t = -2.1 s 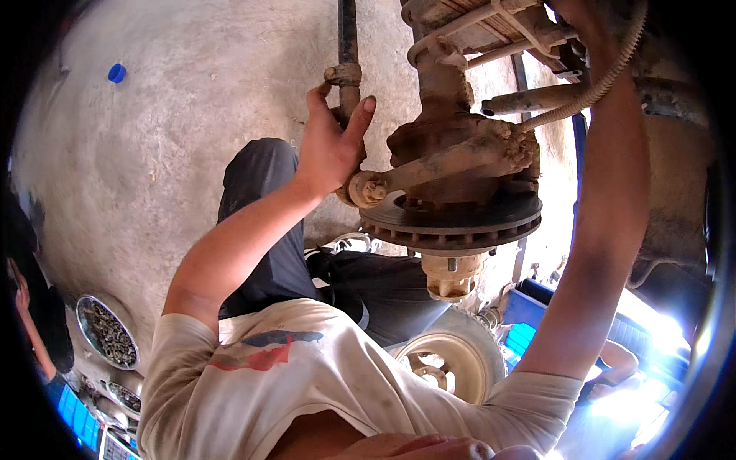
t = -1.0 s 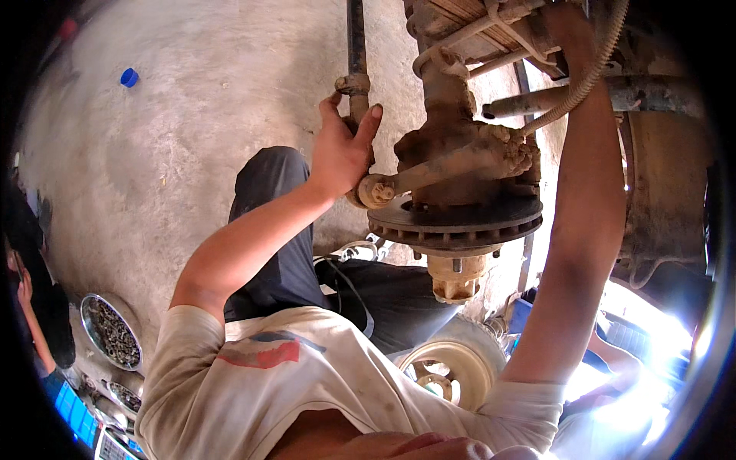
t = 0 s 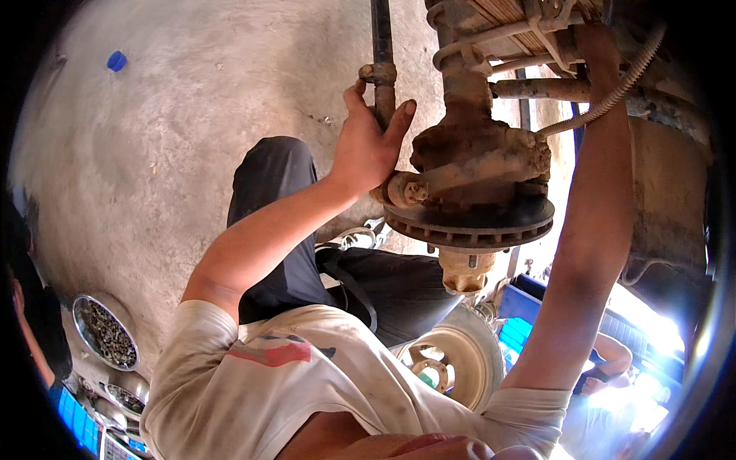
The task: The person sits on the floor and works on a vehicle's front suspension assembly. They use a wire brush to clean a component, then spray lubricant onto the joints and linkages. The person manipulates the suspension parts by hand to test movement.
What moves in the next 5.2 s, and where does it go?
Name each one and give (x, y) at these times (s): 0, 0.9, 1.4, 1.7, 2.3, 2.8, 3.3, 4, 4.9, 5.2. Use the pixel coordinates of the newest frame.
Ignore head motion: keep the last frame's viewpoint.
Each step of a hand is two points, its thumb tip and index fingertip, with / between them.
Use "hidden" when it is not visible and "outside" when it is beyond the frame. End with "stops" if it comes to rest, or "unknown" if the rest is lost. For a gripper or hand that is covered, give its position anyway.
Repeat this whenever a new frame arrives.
blue and white aerosol spray can: hidden hidden hidden hidden hidden hidden hidden (403, 219) (496, 251) (523, 274)
left hand: (408, 107)/(359, 93) (404, 106)/(357, 87) (407, 107)/(359, 89) (404, 107)/(363, 86) (403, 107)/(361, 85) (405, 109)/(360, 84) (379, 99)/(347, 81) (364, 114)/(363, 95) (362, 93)/(344, 79) (379, 87)/(352, 75)
right hand: outside/(567, 1) outside outside outside outside outside (650, 178)/(645, 166) (391, 259)/(399, 271) (508, 263)/(529, 280) (553, 312)/(580, 277)

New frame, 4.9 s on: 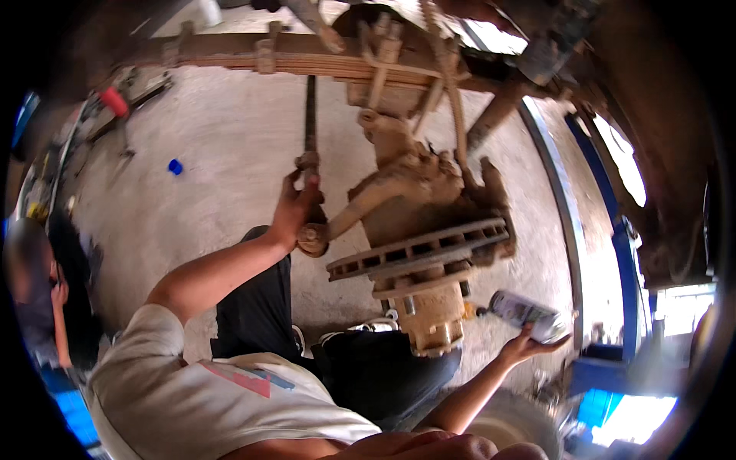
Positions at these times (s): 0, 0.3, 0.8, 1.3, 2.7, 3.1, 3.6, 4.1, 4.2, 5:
blue and white aerosol spray can: (526, 314) (538, 325) (576, 269) (515, 84) (467, 78) (468, 76) (464, 51) (465, 49) (470, 47) (436, 64)
left hand: (308, 177)/(303, 172) (313, 169)/(309, 167) (318, 174)/(310, 170) (316, 170)/(308, 166) (319, 169)/(308, 168) (320, 169)/(307, 167) (322, 168)/(309, 166) (323, 169)/(308, 168) (324, 167)/(309, 167) (328, 165)/(315, 169)
right hand: (530, 321)/(566, 334) (570, 357)/(607, 299) (622, 268)/(607, 231) (506, 100)/(525, 52) (461, 96)/(475, 49) (465, 94)/(478, 47) (455, 64)/(471, 18) (453, 63)/(471, 17) (455, 58)/(478, 12) (416, 83)/(417, 11)

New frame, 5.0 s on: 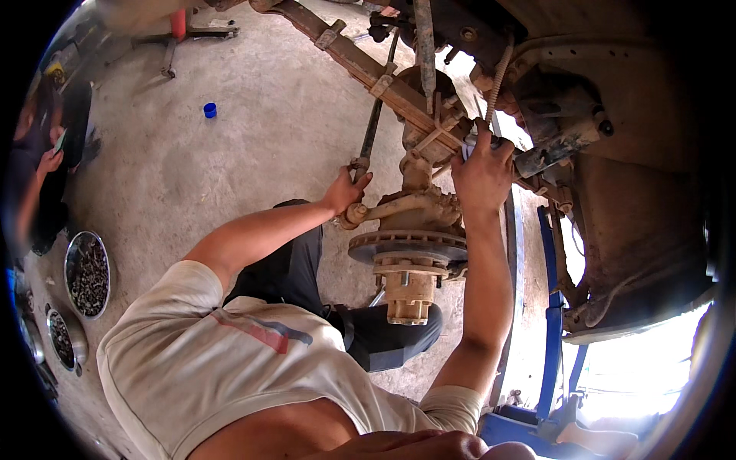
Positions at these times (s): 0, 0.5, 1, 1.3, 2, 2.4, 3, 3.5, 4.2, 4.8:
blue and white aerosol spray can: (471, 147) (466, 152) (480, 173) (507, 176) (489, 155) (489, 158) (491, 156) (488, 156) (526, 222) (435, 358)
left hand: (371, 175)/(353, 173) (371, 175)/(353, 174) (371, 176)/(352, 173) (371, 176)/(354, 173) (368, 175)/(348, 170) (369, 175)/(348, 170) (370, 175)/(349, 170) (369, 175)/(349, 169) (351, 177)/(340, 170) (349, 166)/(358, 168)
right hand: (461, 155)/(483, 122) (457, 161)/(480, 130) (473, 158)/(506, 129) (506, 141)/(539, 120) (477, 135)/(495, 104) (476, 137)/(495, 106) (478, 132)/(500, 102) (477, 133)/(496, 102) (529, 202)/(573, 191) (420, 360)/(432, 377)

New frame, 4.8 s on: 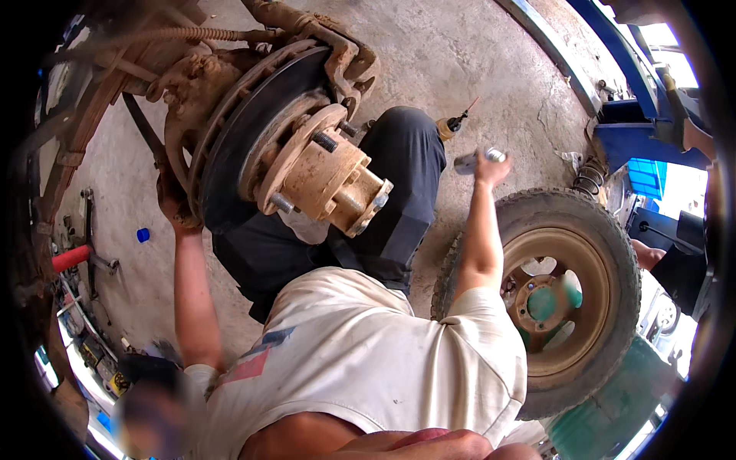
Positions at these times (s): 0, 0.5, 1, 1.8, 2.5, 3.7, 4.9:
blue and white aerosol spray can: (477, 161) (461, 162) (460, 177) (458, 204) stops
amber oil squirt bottle with red nozzle: (447, 128) (447, 128) (463, 103) (510, 31) outside outside (135, 4)
left hand: (162, 173)/(172, 154) (171, 174)/(169, 168) (168, 160)/(174, 158) (170, 160)/(177, 159) (174, 150)/(180, 151) stops
right hand: (478, 148)/(507, 153) (455, 156)/(479, 164) (425, 115)/(452, 128) (544, 38)/(535, 16) unknown

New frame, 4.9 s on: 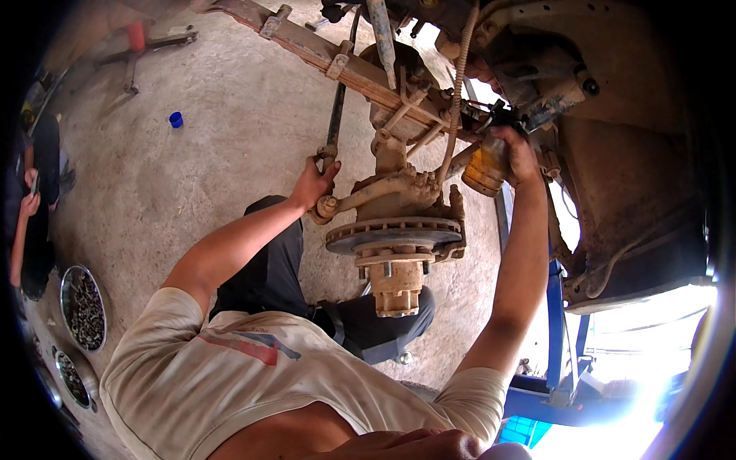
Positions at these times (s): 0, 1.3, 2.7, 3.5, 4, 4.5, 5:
amber oil squirt bottle with red nozzle: (489, 164) (488, 134) (483, 120) (494, 111) (472, 97) stops
right hand: (497, 130)/(491, 126) (492, 99)/(486, 103) (480, 89)/(477, 81) (491, 73)/(483, 76) (467, 62)/(457, 68) stops

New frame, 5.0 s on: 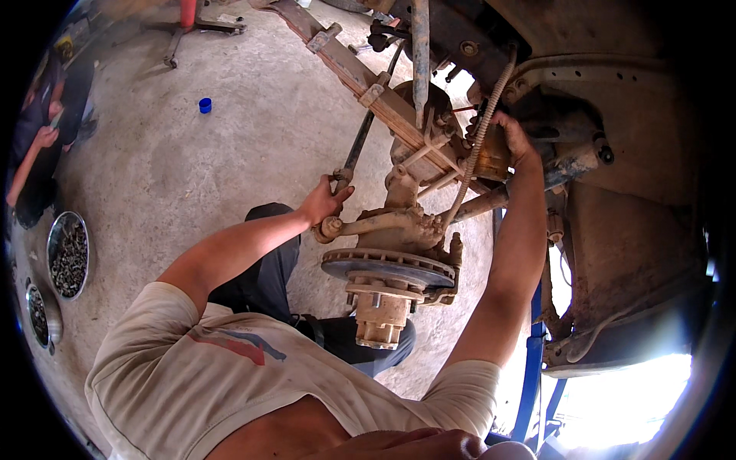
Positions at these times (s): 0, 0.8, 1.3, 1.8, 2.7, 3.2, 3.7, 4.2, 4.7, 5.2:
amber oil squirt bottle with red nozzle: (491, 152) (491, 155) (491, 151) (492, 154) (507, 184) (505, 185) (505, 190) (504, 187) (508, 193) (508, 194)
right hand: (492, 116)/(481, 121) (490, 120)/(480, 124) (488, 113)/(482, 119) (489, 117)/(481, 122) (516, 151)/(508, 147) (513, 150)/(506, 149) (516, 152)/(507, 152) (515, 151)/(506, 150) (518, 157)/(507, 155) (517, 157)/(507, 155)

